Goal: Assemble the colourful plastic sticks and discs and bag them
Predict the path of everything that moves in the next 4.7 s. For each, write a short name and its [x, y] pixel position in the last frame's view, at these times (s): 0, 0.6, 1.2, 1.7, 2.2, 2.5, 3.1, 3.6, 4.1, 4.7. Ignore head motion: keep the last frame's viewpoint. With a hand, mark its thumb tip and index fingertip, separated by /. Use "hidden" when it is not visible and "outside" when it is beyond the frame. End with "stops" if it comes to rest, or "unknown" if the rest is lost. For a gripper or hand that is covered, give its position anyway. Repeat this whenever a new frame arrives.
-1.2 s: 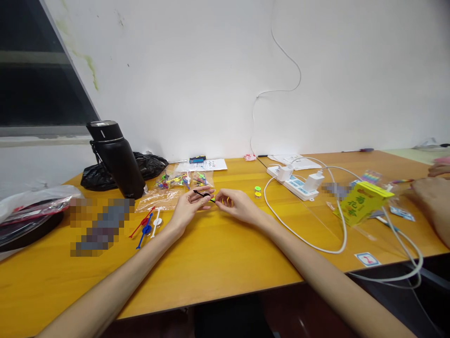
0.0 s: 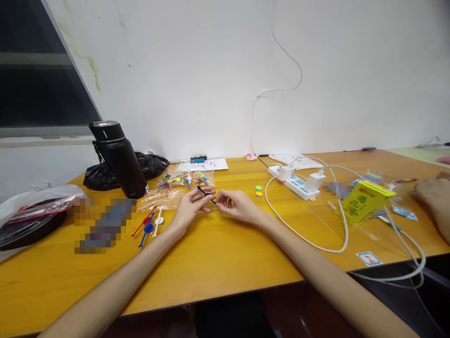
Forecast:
black plastic stick with disc: [207, 194] [176, 187] [139, 215] [138, 218] stops
green plastic disc: [259, 188] [259, 188] [259, 188] [259, 188] [259, 188] [259, 188] [259, 188] [256, 187] [254, 187] [220, 198]
left hand: [214, 195]/[213, 188] [179, 183]/[179, 182] [148, 210]/[144, 211] [149, 213]/[145, 218] [144, 212]/[141, 214] [140, 207]/[138, 209] [209, 197]/[208, 200] [212, 202]/[210, 207] [213, 202]/[212, 207] [218, 199]/[218, 194]
right hand: [218, 206]/[218, 206] [217, 208]/[217, 211] [217, 208]/[217, 211] [218, 209]/[218, 212] [218, 210]/[218, 212] [218, 209]/[217, 212] [220, 205]/[220, 208] [253, 188]/[253, 186] [251, 186]/[248, 185] [220, 201]/[219, 196]

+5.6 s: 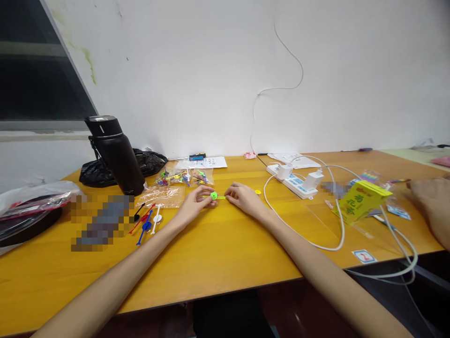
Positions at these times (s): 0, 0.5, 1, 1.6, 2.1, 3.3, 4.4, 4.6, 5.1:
green plastic disc: [214, 195] [214, 196] [214, 196] [211, 189] [212, 189] [210, 188] stops
green plastic stick: [220, 197] [220, 195] [219, 190] [211, 182] [213, 187] [211, 190] stops
left hand: [215, 197]/[213, 192] [216, 197]/[214, 193] [216, 197]/[213, 193] [213, 194]/[212, 186] [213, 194]/[213, 186] [214, 192]/[211, 181] [213, 193]/[212, 186] [213, 193]/[212, 186] [213, 192]/[211, 183]
right hand: [228, 196]/[226, 197] [229, 196]/[229, 197] [230, 192]/[229, 192] [223, 189]/[223, 187] [224, 188]/[225, 187] [225, 192]/[222, 194] [225, 194]/[221, 197] stops

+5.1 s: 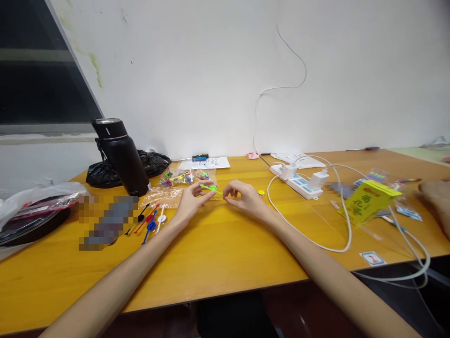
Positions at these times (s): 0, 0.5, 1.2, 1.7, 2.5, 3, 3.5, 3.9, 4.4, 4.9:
green plastic disc: [213, 188] [213, 187] [208, 213] [135, 234] [136, 240] stops
green plastic stick: [212, 189] [213, 188] [207, 215] [135, 236] [135, 241] stops
yellow plastic disc: [261, 192] [261, 192] [261, 192] [261, 192] [261, 192] [261, 192] [247, 195] [235, 197] [220, 200] [216, 194]
left hand: [216, 192]/[215, 183] [215, 190]/[213, 182] [214, 213]/[213, 208] [140, 238]/[135, 230] [140, 239]/[135, 230] [128, 242]/[126, 236] [177, 222]/[177, 217] [228, 205]/[232, 205] [225, 203]/[223, 196] [220, 195]/[218, 191]
right hand: [226, 197]/[225, 198] [221, 207]/[217, 206] [226, 203]/[220, 202] [225, 204]/[220, 204] [227, 203]/[221, 203] [228, 202]/[221, 202] [261, 185]/[263, 184] [253, 189]/[252, 189] [225, 197]/[222, 195] [241, 185]/[238, 186]

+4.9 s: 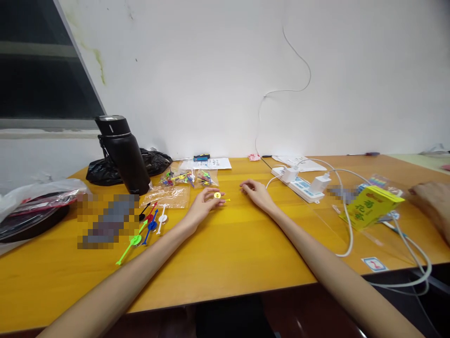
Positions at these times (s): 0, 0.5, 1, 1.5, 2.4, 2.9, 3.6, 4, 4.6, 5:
yellow plastic disc: [217, 195] [210, 190] [211, 190] [211, 191] [208, 189] [221, 196] [217, 192] [218, 191] [223, 192] [221, 194]
yellow plastic stick: [225, 201] [222, 206] [223, 205] [226, 199] [227, 186] [222, 194] [218, 191] [221, 193] [224, 194] [223, 196]
left hand: [222, 196]/[220, 192] [215, 191]/[215, 187] [215, 192]/[214, 187] [211, 192]/[213, 188] [211, 190]/[210, 187] [223, 199]/[224, 194] [221, 195]/[221, 189] [222, 195]/[221, 186] [226, 198]/[225, 187] [228, 199]/[226, 187]
right hand: [243, 187]/[239, 188] [231, 198]/[230, 199] [233, 199]/[231, 200] [233, 199]/[233, 199] [237, 184]/[240, 185] [230, 190]/[233, 189] [230, 194]/[229, 192] [230, 196]/[229, 194] [230, 196]/[229, 195] [229, 198]/[227, 198]

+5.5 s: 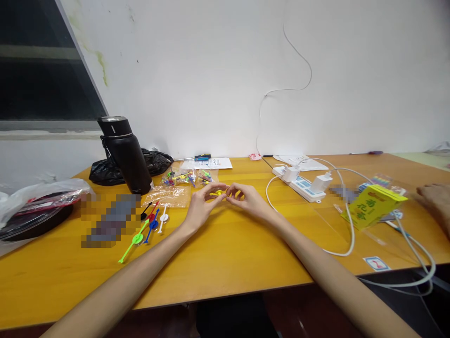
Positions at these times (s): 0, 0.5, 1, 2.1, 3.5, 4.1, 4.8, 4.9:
yellow plastic stick: [223, 194] [222, 194] [219, 192] [215, 189] hidden [158, 246] [161, 238] [160, 237]
left hand: [226, 195]/[228, 187] [225, 194]/[228, 187] [224, 192]/[225, 186] [219, 186]/[223, 187] unknown
right hand: [229, 198]/[226, 197] [228, 200]/[226, 200] [227, 202]/[225, 202] [220, 209]/[220, 211] [224, 207]/[223, 209] stops

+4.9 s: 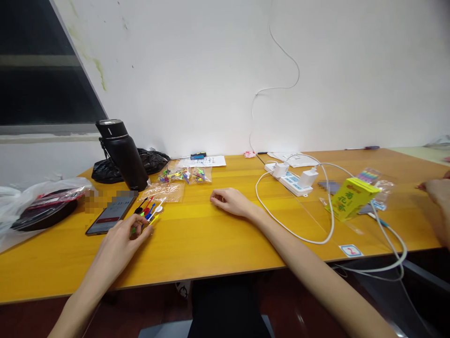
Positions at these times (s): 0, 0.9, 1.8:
left hand: [154, 226]/[146, 227] [208, 189]/[207, 192] [211, 196]/[210, 199]
right hand: [213, 200]/[213, 203] [221, 192]/[221, 195] [228, 187]/[228, 191]

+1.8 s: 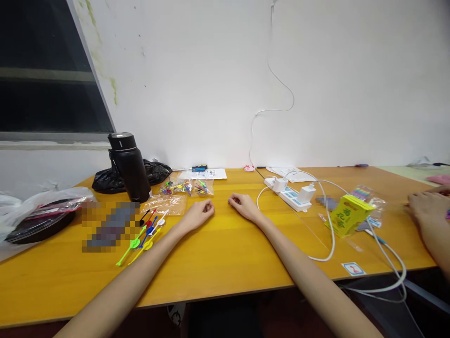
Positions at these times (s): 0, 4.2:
clear plastic zip bag: [165, 205] [219, 199]
white plastic stick with disc: [161, 222] [209, 171]
left hand: [213, 209]/[212, 213] [203, 188]/[204, 176]
right hand: [230, 201]/[230, 205] [308, 232]/[288, 245]

